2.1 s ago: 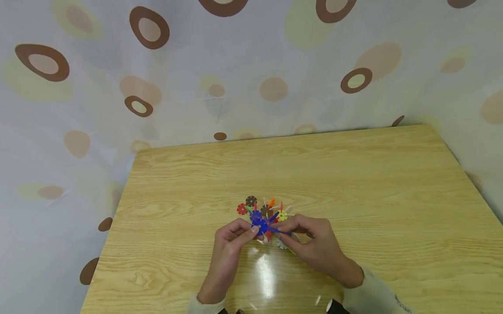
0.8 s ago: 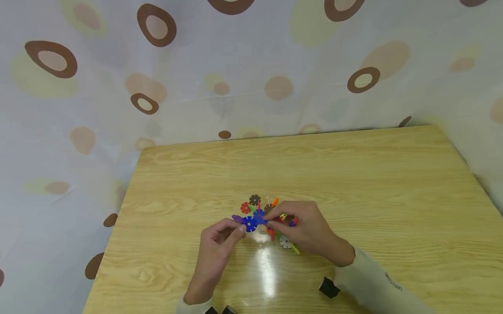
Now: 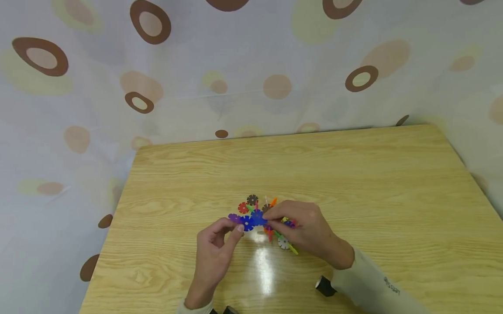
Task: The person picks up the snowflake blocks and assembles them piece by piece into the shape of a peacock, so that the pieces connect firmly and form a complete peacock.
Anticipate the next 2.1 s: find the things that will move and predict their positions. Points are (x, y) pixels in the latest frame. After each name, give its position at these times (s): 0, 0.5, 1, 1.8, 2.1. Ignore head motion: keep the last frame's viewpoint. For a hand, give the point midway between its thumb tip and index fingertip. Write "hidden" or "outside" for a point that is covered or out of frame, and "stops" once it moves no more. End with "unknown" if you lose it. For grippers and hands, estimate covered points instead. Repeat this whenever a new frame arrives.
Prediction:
blue snowflake disc: (248, 223) (249, 225) (229, 211) stops
purple snowflake disc: (235, 218) (237, 221) (217, 209) stops
blue snowflake disc: (260, 221) (261, 223) (241, 208) (240, 203) (239, 204)
left hand: (249, 227) (251, 229) (233, 215) (232, 211) (231, 210)
right hand: (271, 220) (271, 221) (266, 195) (258, 197) (259, 197)

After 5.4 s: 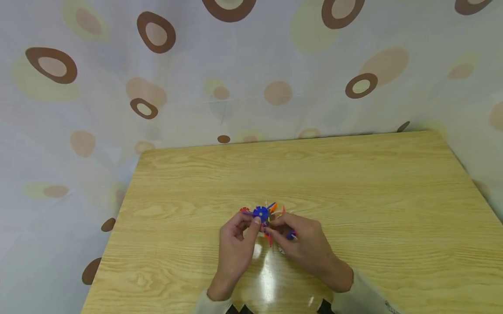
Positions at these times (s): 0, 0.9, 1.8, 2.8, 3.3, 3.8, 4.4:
blue snowflake disc: (261, 215) (282, 226) (293, 222) (292, 228) (290, 240) stops
purple snowflake disc: (248, 214) (271, 221) (296, 215) (292, 217) (289, 228) stops
blue snowflake disc: (271, 206) (289, 234) hidden hidden hidden hidden hidden
brown snowflake disc: (270, 223) hidden (293, 232) (297, 236) (294, 254) (291, 253) (289, 252)
red snowflake disc: (244, 210) (244, 210) (244, 210) (243, 217) (272, 231) stops
left hand: (266, 219) (280, 230) (244, 208) (252, 217) (274, 229) stops
right hand: (275, 228) (291, 221) (296, 221) (299, 225) (295, 236) (291, 234) (292, 234)

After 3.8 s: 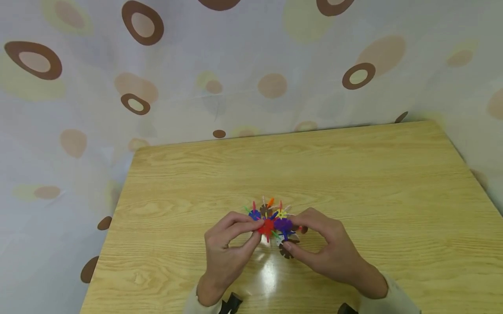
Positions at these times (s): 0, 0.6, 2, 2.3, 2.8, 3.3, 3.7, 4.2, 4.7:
blue snowflake disc: (286, 236) (284, 236) (318, 233) (321, 233) (326, 233) (318, 232) (307, 230) (300, 235) hidden
purple snowflake disc: (284, 226) (282, 225) (317, 224) (321, 224) (326, 224) (318, 221) (307, 219) (298, 226) (300, 227)
brown snowflake disc: (288, 249) (286, 248) (318, 242) (321, 243) (326, 244) (318, 243) (308, 243) (301, 246) (301, 243)
red snowflake disc: (266, 229) (267, 228) (304, 225) (309, 224) (316, 224) (307, 223) (295, 221) (286, 227) (286, 227)
multicolored snowflake block assembly: (271, 217) (271, 217) (282, 223) (287, 224) (288, 223) (276, 220) (274, 227) (279, 232) (277, 233)
left hand: (267, 224) (269, 225) (283, 220) (287, 218) (285, 219) (268, 211) (266, 217) (272, 222) (271, 223)
right hand: (288, 231) (288, 230) (322, 228) (327, 226) (331, 226) (326, 225) (313, 224) (304, 228) (299, 227)

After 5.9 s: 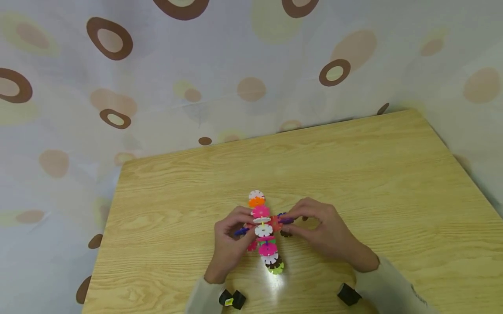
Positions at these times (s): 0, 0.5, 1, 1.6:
purple snowflake disc: hidden (281, 208) (273, 199) hidden
multicolored snowflake block assembly: hidden (268, 224) (266, 216) (269, 212)

